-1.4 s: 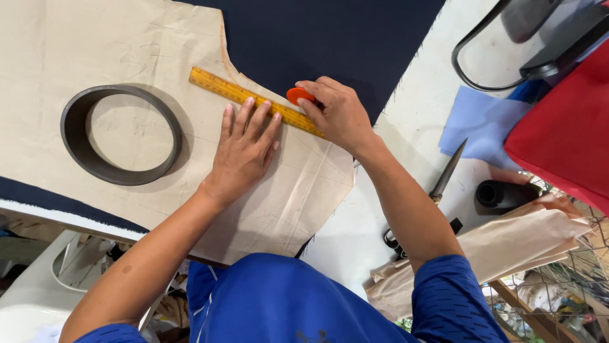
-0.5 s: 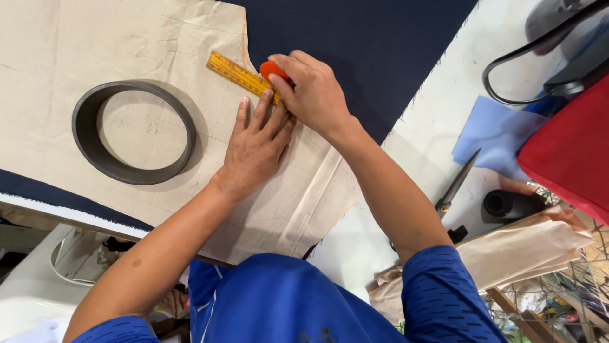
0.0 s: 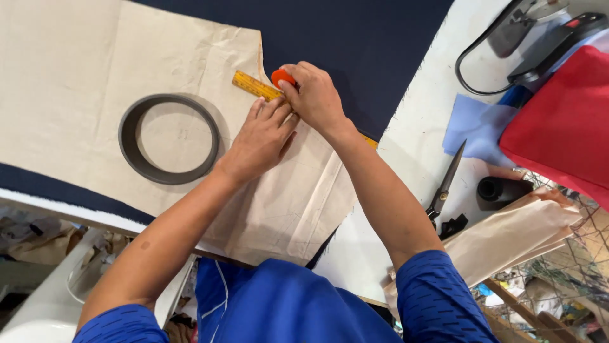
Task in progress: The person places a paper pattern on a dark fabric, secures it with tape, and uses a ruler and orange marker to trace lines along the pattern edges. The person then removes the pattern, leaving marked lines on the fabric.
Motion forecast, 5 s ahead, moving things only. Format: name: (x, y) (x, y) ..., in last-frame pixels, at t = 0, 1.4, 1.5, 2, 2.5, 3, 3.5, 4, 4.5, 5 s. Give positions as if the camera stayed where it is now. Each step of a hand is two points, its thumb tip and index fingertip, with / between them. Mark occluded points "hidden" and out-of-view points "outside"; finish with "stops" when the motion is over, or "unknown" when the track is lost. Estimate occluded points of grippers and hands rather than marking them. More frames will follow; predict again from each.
yellow ruler: (303, 111) (269, 49) (269, 49) (269, 49) (280, 87) (290, 129) (289, 127) (289, 127) (289, 128) (308, 142)
orange tailor's chalk: (283, 78) (268, 47) (269, 43) (266, 43) (305, 62) (293, 87) (291, 87) (290, 87) (292, 72) (301, 221)
left hand: (293, 129)/(298, 112) (248, 81)/(258, 59) (248, 81)/(257, 60) (252, 77)/(255, 65) (261, 100)/(257, 88) (260, 118)/(274, 93) (260, 116)/(273, 96) (259, 115)/(271, 100) (259, 114)/(269, 99) (266, 128)/(261, 107)
right hand: (283, 81)/(280, 73) (268, 45)/(269, 47) (268, 40)/(270, 41) (272, 46)/(264, 31) (308, 67)/(303, 47) (292, 83)/(296, 69) (291, 82)/(292, 72) (289, 84)/(293, 75) (288, 68)/(294, 63) (308, 217)/(310, 210)

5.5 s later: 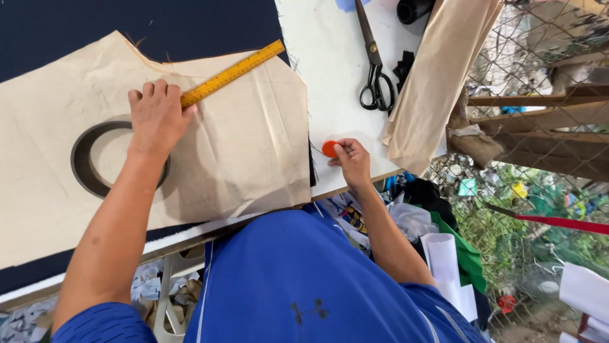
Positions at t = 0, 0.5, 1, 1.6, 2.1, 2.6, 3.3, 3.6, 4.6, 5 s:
yellow ruler: (221, 80) (235, 138) (238, 162) (234, 170) (244, 160) (251, 157) (253, 155) stops
orange tailor's chalk: (331, 149) (340, 150) (358, 189) (309, 200) hidden hidden hidden hidden hidden hidden
left hand: (192, 109)/(175, 100) (227, 180)/(217, 167) (202, 200)/(201, 186) (213, 194)/(243, 162) (222, 188)/(252, 151) (227, 183)/(258, 148) (228, 181)/(261, 147) stops
right hand: (337, 145)/(338, 142) (343, 147)/(340, 138) (346, 181)/(351, 184) (300, 193)/(302, 192) (292, 186)/(287, 183) (284, 178)/(279, 176) (276, 178)/(270, 179) (272, 177)/(266, 179) (284, 148)/(285, 149) (247, 186)/(255, 180)

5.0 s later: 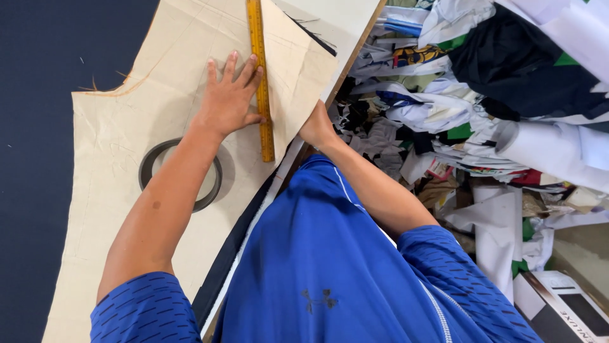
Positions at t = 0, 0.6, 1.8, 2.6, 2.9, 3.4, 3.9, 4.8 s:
yellow ruler: (261, 80) (263, 100) (292, 75) (291, 77) (291, 77) (273, 109) (278, 106) (280, 102)
left hand: (267, 121)/(261, 68) (264, 137)/(265, 86) (284, 113)/(295, 64) (283, 114)/(296, 63) (285, 114)/(296, 64) (262, 145)/(281, 96) (267, 142)/(283, 94) (273, 130)/(289, 81)
right hand: (281, 113)/(283, 102) (309, 106)/(309, 104) (320, 66)/(318, 60) (317, 63)/(315, 59) (309, 98)/(309, 93) (315, 102)/(316, 103) (315, 99)/(316, 100) (301, 89)/(302, 81)

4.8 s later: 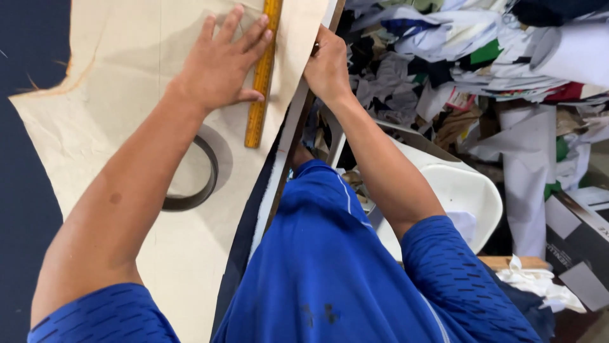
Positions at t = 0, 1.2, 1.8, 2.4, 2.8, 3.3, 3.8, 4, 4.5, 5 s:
yellow ruler: (265, 59) (257, 91) (253, 112) (251, 121) (238, 161) (235, 166) (233, 175) (222, 216) (219, 224) (216, 216)
orange tailor's chalk: (315, 49) (301, 89) (292, 114) (277, 150) (275, 157) (267, 168) (253, 198) (252, 200) stops
left hand: (263, 97)/(271, 28) (252, 134)/(264, 74) (245, 155)/(259, 99) (246, 162)/(257, 109) (235, 189)/(245, 144) (229, 195)/(240, 149) (227, 205)/(237, 161) (219, 241)/(223, 202) (216, 251)/(224, 211) (217, 247)/(222, 205)
right hand: (288, 37)/(287, 25) (285, 86)/(287, 84) (283, 115)/(293, 122) (268, 150)/(274, 154) (266, 159)/(272, 165) (257, 169)/(266, 175) (248, 200)/(251, 198) (246, 203)/(250, 195) (246, 204)/(253, 202) (245, 205)/(248, 204)

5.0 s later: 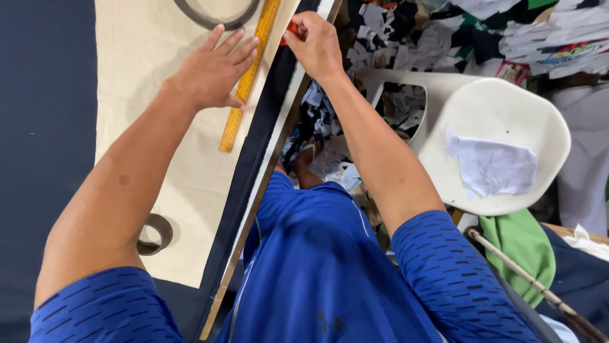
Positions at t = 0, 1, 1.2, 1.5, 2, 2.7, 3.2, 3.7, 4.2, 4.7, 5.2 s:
yellow ruler: (250, 65) (234, 102) (231, 113) (233, 114) (229, 125) (218, 164) (210, 189) (210, 197) (210, 196) (205, 204) (205, 205)
orange tailor's chalk: (291, 32) (262, 91) (263, 90) (259, 96) (243, 142) (239, 154) (232, 183) (231, 190) (224, 209) (221, 206) (216, 220)
left hand: (245, 110)/(258, 51) (231, 140)/(240, 81) (219, 158)/(231, 106) (222, 159)/(233, 109) (221, 169)/(232, 119) (211, 203)/(221, 160) (204, 226)/(214, 184) (198, 237)/(209, 197) (201, 230)/(211, 193) (197, 227)/(208, 190) (199, 224)/(210, 189)
right hand: (285, 31)/(288, 31) (256, 92)/(259, 90) (258, 91)/(261, 83) (253, 98)/(257, 93) (240, 141)/(243, 146) (236, 154)/(239, 156) (229, 186)/(230, 177) (226, 193)/(229, 180) (220, 208)/(223, 213) (218, 207)/(222, 209) (213, 218)/(215, 222)

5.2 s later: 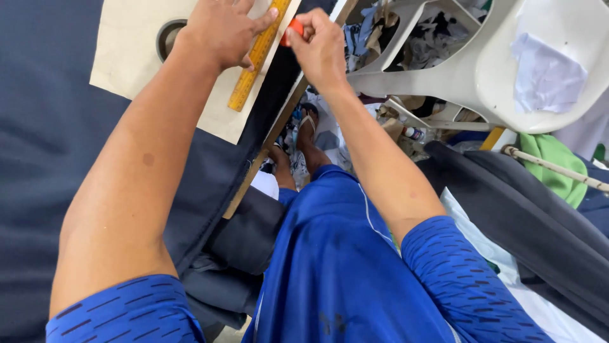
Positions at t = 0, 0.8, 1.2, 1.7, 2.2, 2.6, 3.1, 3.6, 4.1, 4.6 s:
yellow ruler: (265, 32) (241, 83) (240, 83) (243, 84) (248, 78) (263, 70) (264, 76) (166, 103) (180, 107) (186, 97)
orange tailor's chalk: (294, 30) (283, 48) (281, 51) (251, 110) (230, 157) (307, 120) (368, 18) (316, 13) (256, 129) (228, 146)
left hand: (249, 64)/(278, 5) (228, 119)/(250, 64) (225, 115)/(251, 64) (230, 116)/(253, 63) (232, 114)/(254, 61) (251, 115)/(247, 95) (250, 128)/(239, 127) (234, 143)/(219, 137) (254, 136)/(254, 129) (231, 155)/(230, 155)
right hand: (289, 30)/(293, 32) (279, 47)/(280, 49) (282, 46)/(300, 61) (250, 109)/(255, 112) (230, 159)/(232, 159) (305, 120)/(302, 106) (373, 14)/(375, 6) (320, 9)/outside (248, 124)/(233, 123) (202, 90)/(180, 106)

